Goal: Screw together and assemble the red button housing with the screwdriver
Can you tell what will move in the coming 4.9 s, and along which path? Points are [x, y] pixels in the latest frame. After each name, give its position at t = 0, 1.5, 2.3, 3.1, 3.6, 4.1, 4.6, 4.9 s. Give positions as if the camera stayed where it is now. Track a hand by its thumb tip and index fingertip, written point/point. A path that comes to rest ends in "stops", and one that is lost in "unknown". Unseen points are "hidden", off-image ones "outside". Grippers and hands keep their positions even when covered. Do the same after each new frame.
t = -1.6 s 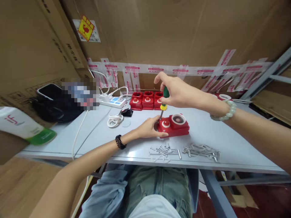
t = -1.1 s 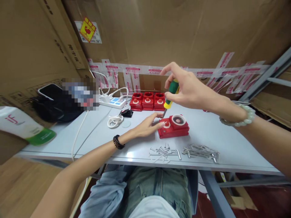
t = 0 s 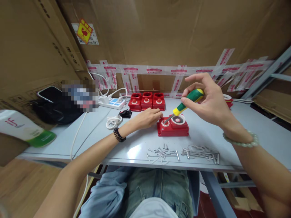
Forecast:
green and yellow screwdriver: [186, 104] [179, 110] [172, 113] [167, 112] [167, 112] [166, 113] [168, 113] [168, 115]
left hand: [159, 118]/[161, 119] [165, 135]/[164, 113] [167, 135]/[168, 119] stops
right hand: [181, 100]/[185, 83] [179, 103]/[179, 89] [171, 100]/[171, 87] [161, 105]/[163, 95] [161, 105]/[170, 100] [162, 104]/[164, 105] [166, 108]/[161, 100] [161, 108]/[162, 96]

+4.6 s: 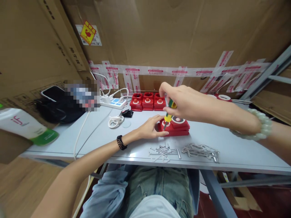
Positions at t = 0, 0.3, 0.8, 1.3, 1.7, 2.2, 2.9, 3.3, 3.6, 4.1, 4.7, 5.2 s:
green and yellow screwdriver: [170, 113] [170, 114] [170, 113] [170, 112] [170, 112] [171, 112] [171, 111] [172, 111] [173, 111] [172, 111] [173, 113] [179, 103]
right hand: [169, 107]/[163, 100] [163, 108]/[164, 96] [165, 105]/[165, 94] [168, 110]/[162, 100] [167, 109]/[161, 99] [167, 115]/[159, 99] [167, 111]/[162, 96] [168, 113]/[160, 97] [169, 110]/[163, 95] [168, 114]/[162, 96] [168, 109]/[163, 94] [171, 103]/[170, 88]

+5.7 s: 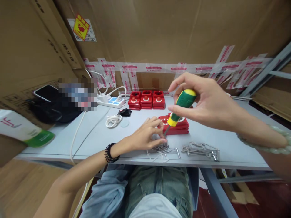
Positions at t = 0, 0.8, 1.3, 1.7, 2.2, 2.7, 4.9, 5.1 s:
green and yellow screwdriver: [179, 109] [214, 94] [210, 97] [204, 101] [191, 113] [213, 106] [207, 104] [205, 104]
red housing cover with button: [174, 124] [174, 124] [174, 124] [174, 124] [175, 120] [188, 93] [184, 97] [181, 99]
white plastic threaded ring: [178, 117] [177, 116] [177, 116] [177, 116] [177, 114] [196, 90] [190, 92] [188, 94]
black round board with red center: hidden [177, 117] [177, 117] [177, 117] [177, 117] [178, 119] [126, 110] [125, 111]
left hand: [168, 143]/[164, 142] [156, 134]/[158, 134] [153, 151]/[154, 151] [163, 130]/[163, 125] [175, 131]/[172, 110] [182, 125]/[183, 112] [124, 120]/[127, 121] [128, 123]/[131, 118]
right hand: [169, 108]/[171, 94] [208, 83]/[216, 79] [201, 87]/[205, 84] [186, 107]/[186, 99] [183, 128]/[176, 113] [193, 104]/[194, 96] [189, 105]/[190, 96] [186, 107]/[187, 97]

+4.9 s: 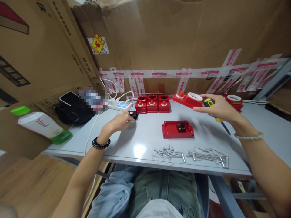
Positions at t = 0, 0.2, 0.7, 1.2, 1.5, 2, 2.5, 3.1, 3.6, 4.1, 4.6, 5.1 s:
green and yellow screwdriver: [213, 108] [210, 108] [202, 112] [201, 117] [200, 121] [195, 117] [193, 119] [196, 117] [198, 116] [193, 119] [195, 118] [196, 118]
red housing cover with button: [188, 101] [185, 103] [183, 113] [186, 122] [186, 119] [177, 119] [176, 120] [179, 118] [183, 117] [176, 121] [172, 122] [180, 117]
white plastic threaded ring: [195, 96] [192, 98] [176, 111] [176, 118] [174, 116] [170, 114] [168, 117] [170, 114] [172, 115] [168, 116] [163, 125] [171, 115]
left hand: [131, 123]/[134, 123] [134, 125]/[138, 121] [180, 122]/[184, 103] [179, 135]/[183, 107] [180, 125]/[177, 107] [169, 116]/[173, 110] [165, 109]/[168, 107] [167, 115]/[172, 108] [173, 127]/[174, 107] [171, 116]/[168, 119] [165, 108]/[164, 130] [173, 126]/[171, 109]
right hand: [193, 108]/[194, 100] [191, 111]/[192, 100] [183, 122]/[185, 101] [185, 129]/[183, 118] [182, 132]/[180, 110] [177, 124]/[177, 105] [178, 124]/[177, 107] [178, 125]/[180, 104] [178, 128]/[181, 104] [179, 123]/[176, 108] [182, 122]/[171, 120] [182, 121]/[179, 105]

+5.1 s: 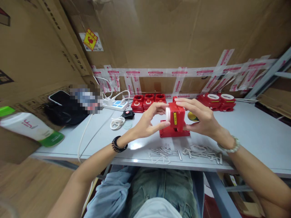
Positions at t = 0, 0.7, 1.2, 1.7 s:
red housing cover with button: [176, 116] [178, 115] [177, 116] [185, 110]
white plastic threaded ring: [168, 114] [117, 120] [111, 123] [114, 126]
left hand: [170, 126]/[168, 108] [123, 123]/[121, 116] [120, 128]/[116, 115] [176, 126]/[178, 99]
right hand: [178, 120]/[175, 104] [177, 122]/[179, 102] [176, 123]/[177, 103] [180, 124]/[185, 99]

